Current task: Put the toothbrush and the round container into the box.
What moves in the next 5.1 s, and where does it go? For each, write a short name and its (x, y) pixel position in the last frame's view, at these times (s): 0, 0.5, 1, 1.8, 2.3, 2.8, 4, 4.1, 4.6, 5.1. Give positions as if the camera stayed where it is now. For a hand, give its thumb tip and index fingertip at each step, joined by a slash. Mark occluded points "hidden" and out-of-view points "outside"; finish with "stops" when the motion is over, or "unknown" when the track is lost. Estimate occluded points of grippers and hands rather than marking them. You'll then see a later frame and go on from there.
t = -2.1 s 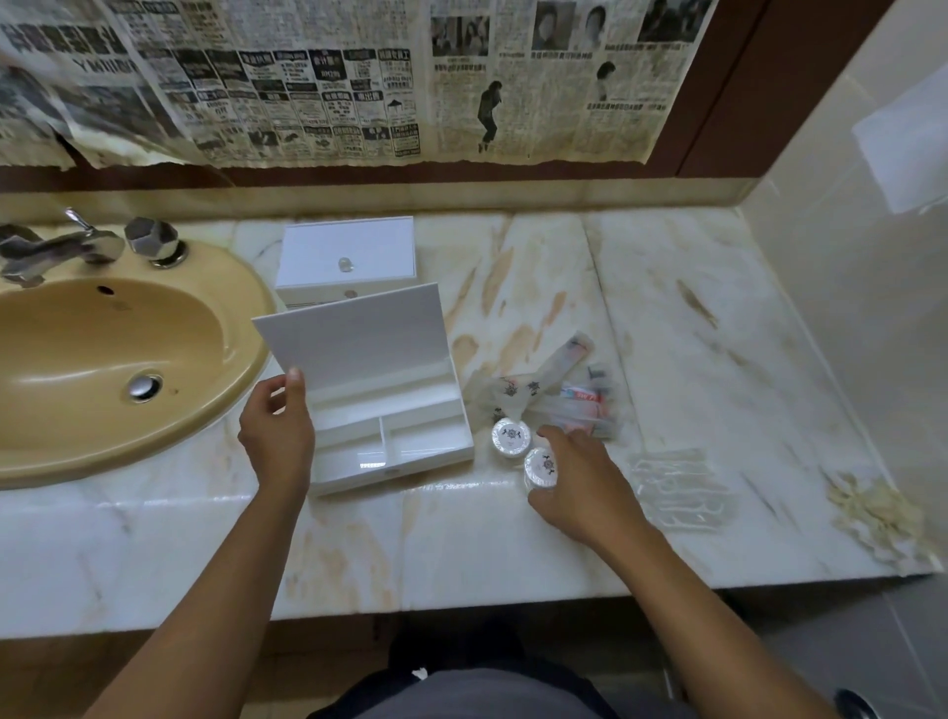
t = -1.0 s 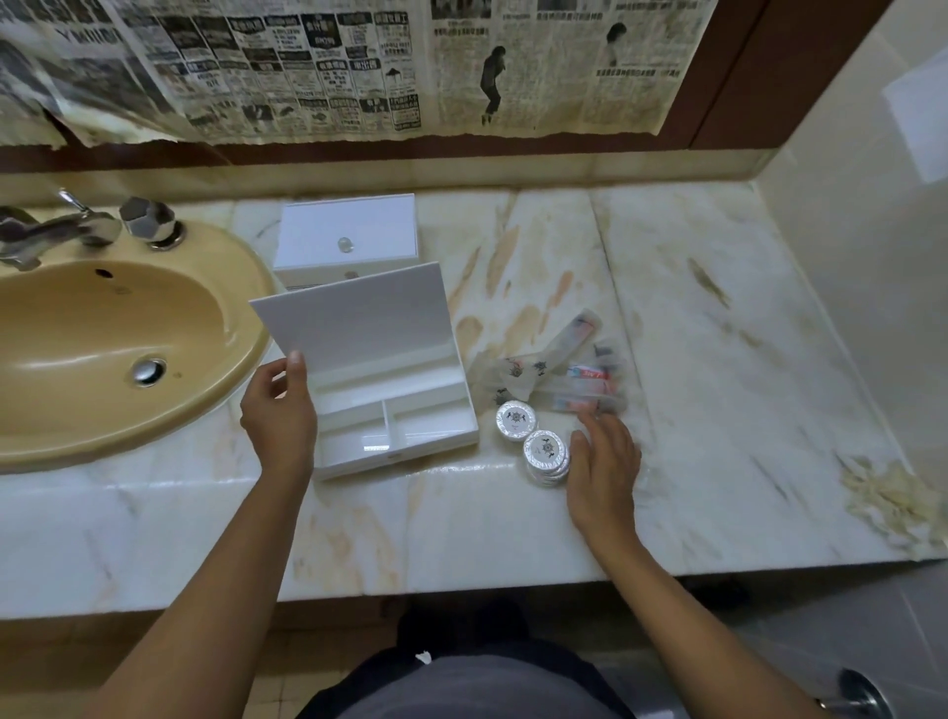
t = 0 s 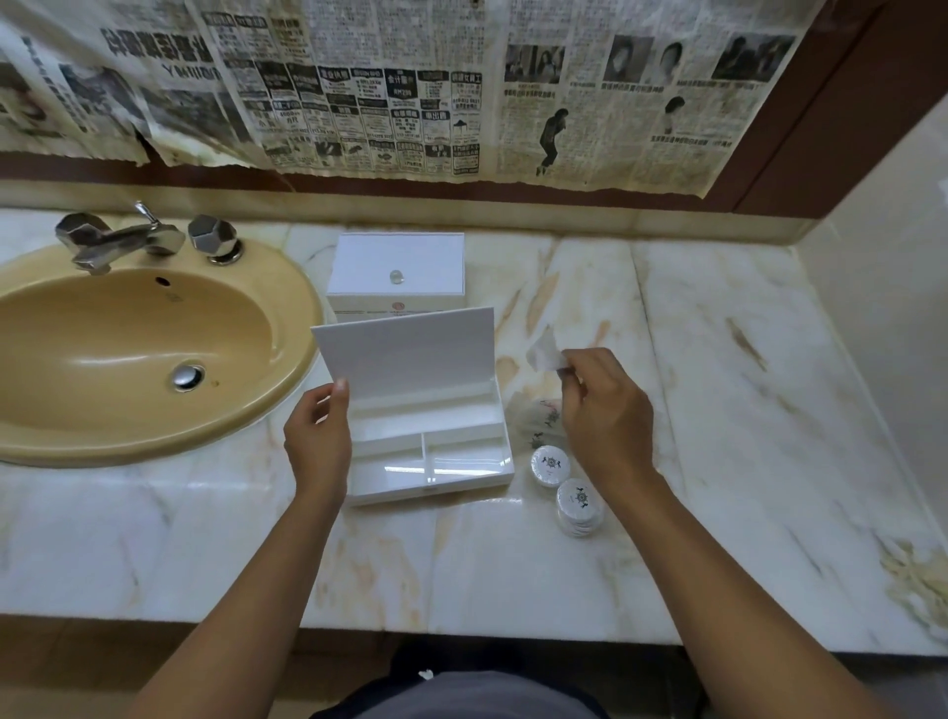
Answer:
wrapped toothbrush with red toothpaste: (554, 357) (385, 371) (383, 417) (427, 420) (427, 420) (427, 420) hidden hidden hidden hidden
wrapped toothbrush with red toothpaste: hidden hidden hidden hidden (573, 422) (529, 356) (444, 417) (445, 418) (426, 418) (426, 418)
left hand: (338, 380)/(343, 390) (330, 391)/(343, 385) (328, 393)/(342, 382) (338, 399)/(340, 387) (338, 401)/(340, 388) (335, 403)/(342, 389) (328, 397)/(344, 388) stops
right hand: (573, 374)/(561, 364) (405, 378)/(401, 382) (376, 408)/(393, 417) (471, 365)/(472, 383) (550, 427)/(545, 411) (547, 361)/(541, 367) (346, 431)/(382, 448) (347, 432)/(382, 449) (449, 374)/(441, 377) (538, 431)/(533, 416)

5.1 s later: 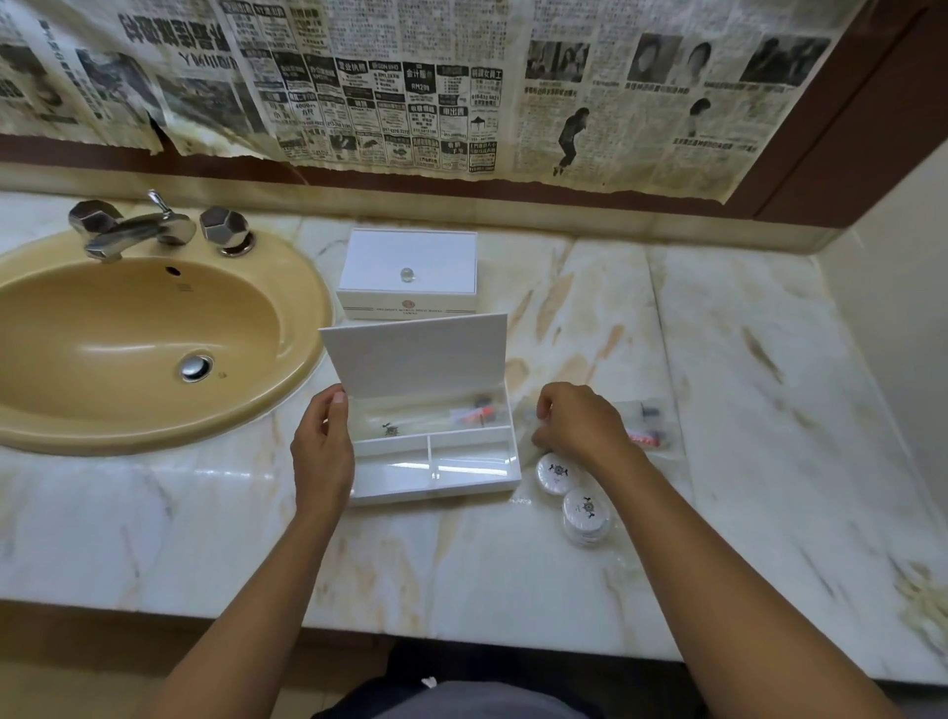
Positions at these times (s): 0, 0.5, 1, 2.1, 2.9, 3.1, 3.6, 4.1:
wrapped toothbrush with red toothpaste: (585, 448) (580, 423) (461, 333) (459, 421) (437, 424) (437, 424) (437, 424) hidden
wrapped toothbrush with red toothpaste: (630, 440) (630, 440) (630, 440) (630, 440) (630, 440) (622, 441) (576, 404) (449, 378)
right hand: (546, 437)/(542, 420) (568, 404)/(546, 402) (475, 310)/(463, 319) (354, 426)/(382, 438) (527, 418)/(540, 417) (528, 442)/(538, 419) (526, 378)/(533, 385) (394, 346)/(404, 348)

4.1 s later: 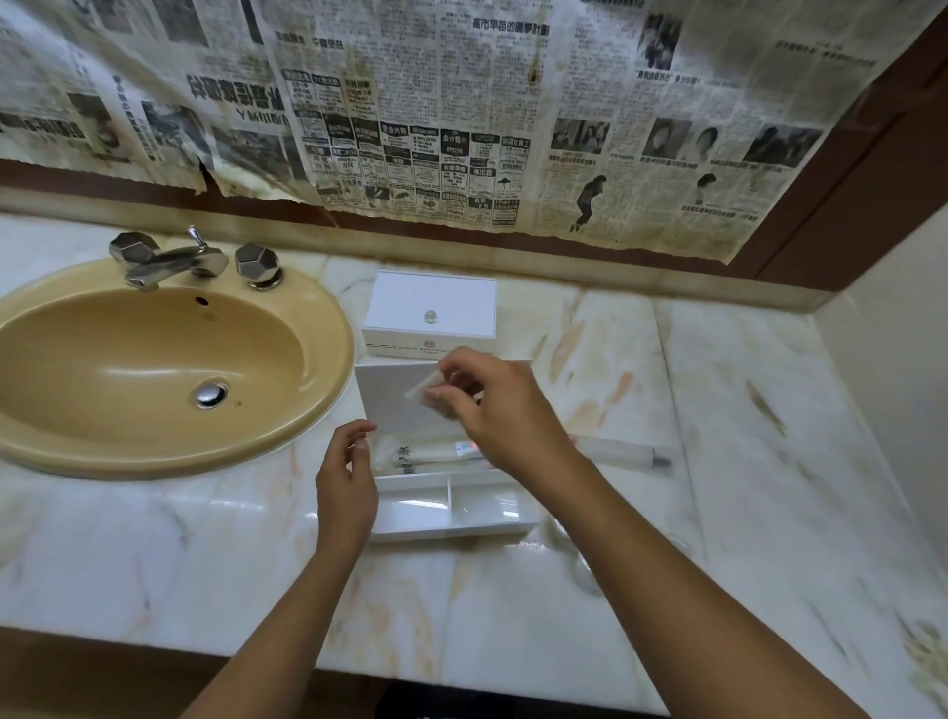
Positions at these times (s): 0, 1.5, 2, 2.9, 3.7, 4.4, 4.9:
wrapped toothbrush with red toothpaste: (474, 420) (466, 454) (466, 448) (450, 452) hidden hidden hidden
frosted toothbrush packet with grey end: (607, 452) (607, 452) (607, 452) (603, 452) (429, 420) (469, 443) (447, 447)
right hand: (432, 389)/(440, 390) (379, 474)/(402, 500) (411, 455)/(440, 483) (576, 441)/(566, 434) (417, 428)/(417, 426) (388, 443)/(404, 452) (516, 445)/(509, 430)

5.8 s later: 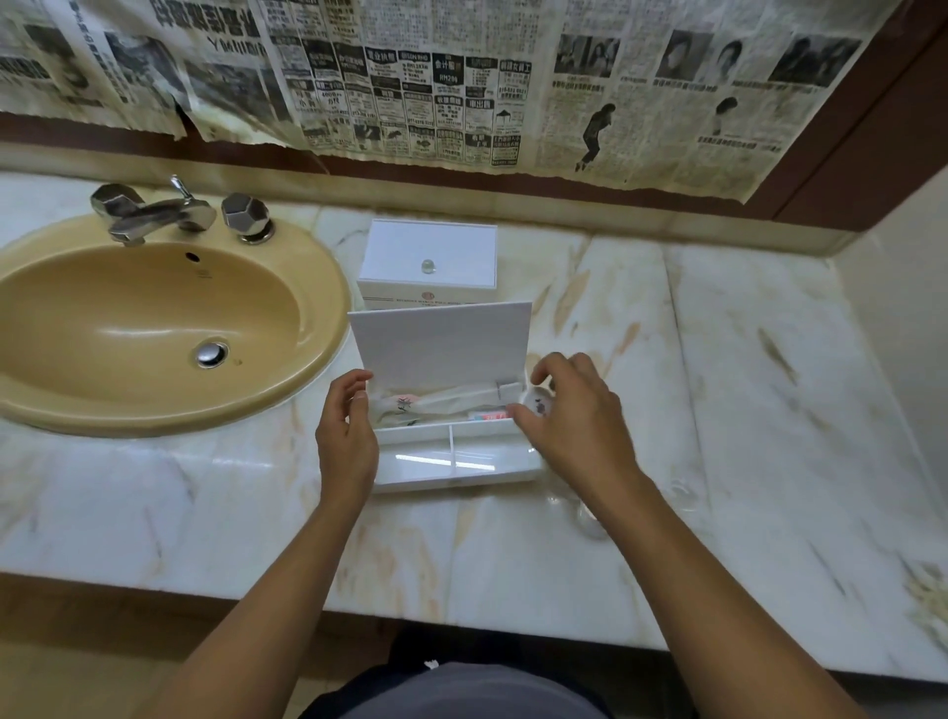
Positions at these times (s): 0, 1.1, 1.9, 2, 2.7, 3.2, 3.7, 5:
small round white container: (539, 403) (391, 458) (395, 466) stops
small round white container: (592, 511) (592, 511) (592, 511) (592, 511) (592, 511) (592, 511) (594, 497) (427, 436)
small round white container: hidden (569, 467) (568, 458) (568, 457) (551, 448) stops
right hand: (510, 401)/(534, 384) (384, 459)/(392, 466) (551, 448)/(553, 404) (561, 472)/(559, 428) (543, 464)/(543, 419) (562, 513)/(587, 467) (583, 511)/(580, 472) (419, 451)/(434, 421)

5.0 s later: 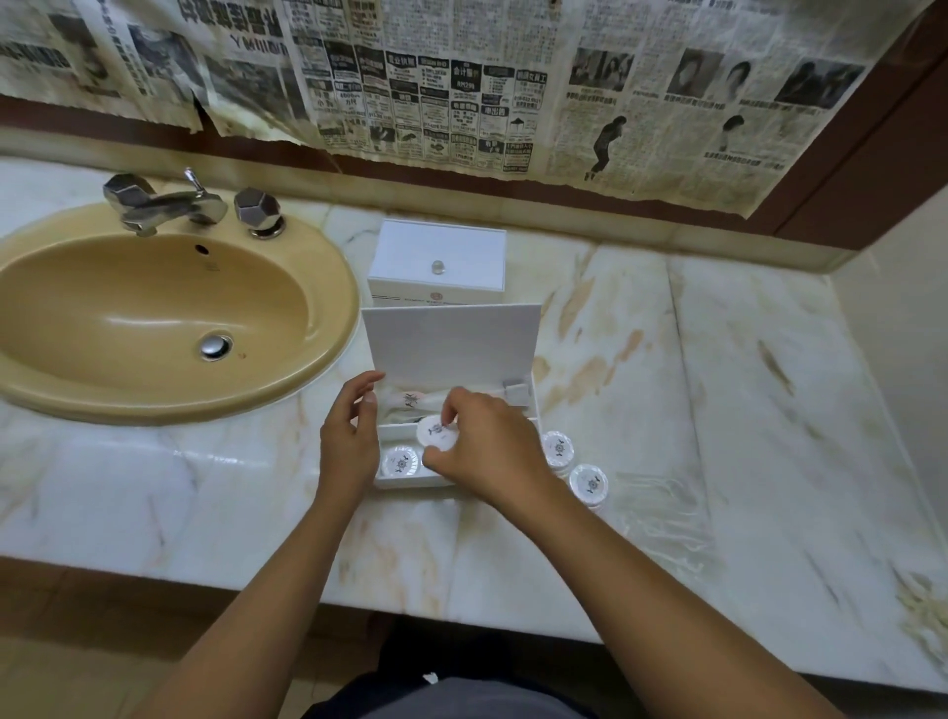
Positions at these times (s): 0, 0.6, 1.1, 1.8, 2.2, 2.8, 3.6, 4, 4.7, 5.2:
small round white container: (437, 431) (400, 460) (401, 462) (401, 462) (401, 462) hidden hidden hidden hidden hidden
small round white container: (555, 448) (555, 448) (556, 446) (557, 444) (560, 437) (404, 457) stops
small round white container: hidden hidden hidden hidden hidden (554, 448) (554, 448) (555, 447) (556, 446) (536, 386)
right hand: (429, 446)/(443, 417) (391, 447)/(414, 452) (459, 384)/(461, 398) (548, 453)/(550, 425) (554, 446)/(555, 416) (393, 453)/(419, 447) (404, 418)/(428, 437) (539, 399)/(539, 386) (554, 455)/(550, 426) (518, 393)/(538, 363)

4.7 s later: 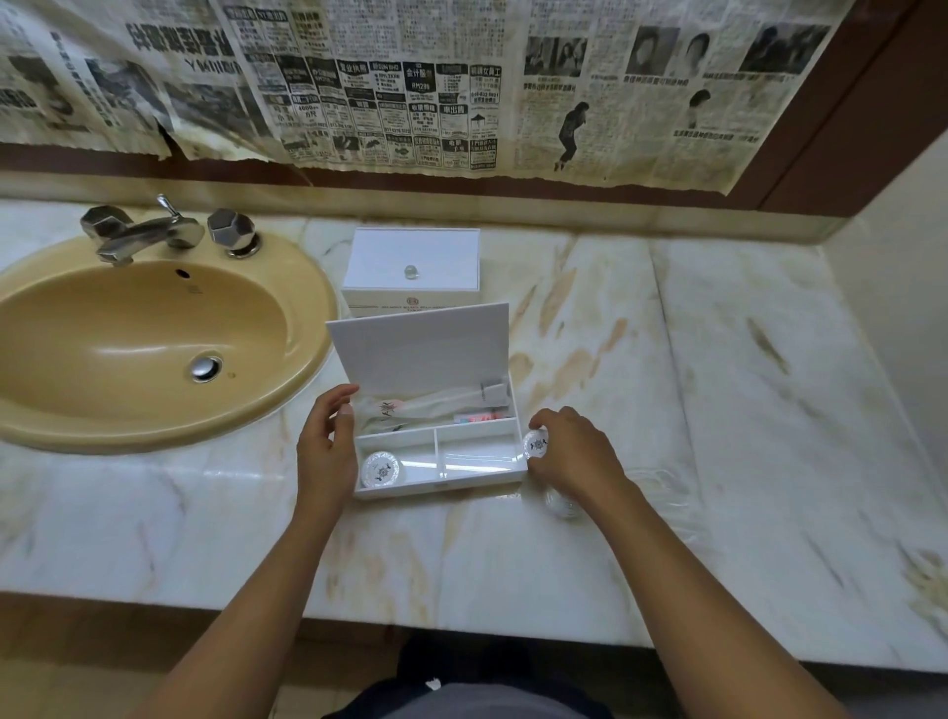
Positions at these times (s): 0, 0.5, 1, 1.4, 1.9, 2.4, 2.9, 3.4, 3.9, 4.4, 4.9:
small round white container: (538, 443) (505, 386) (373, 463) (372, 464) (377, 468) (377, 468) (377, 468) (377, 468) hidden hidden hidden
small round white container: hidden hidden (540, 454) (540, 454) (540, 454) (540, 454) (540, 435) (535, 406) (374, 460) (371, 464) (376, 467)
right hand: (536, 453)/(532, 423) (487, 395)/(508, 362) (360, 467)/(386, 463) (360, 457)/(384, 459) (417, 393)/(432, 395) (532, 404)/(534, 388) (530, 445)/(533, 420) (518, 404)/(532, 378) (361, 453)/(386, 447) (359, 459)/(379, 455) (440, 391)/(453, 380)

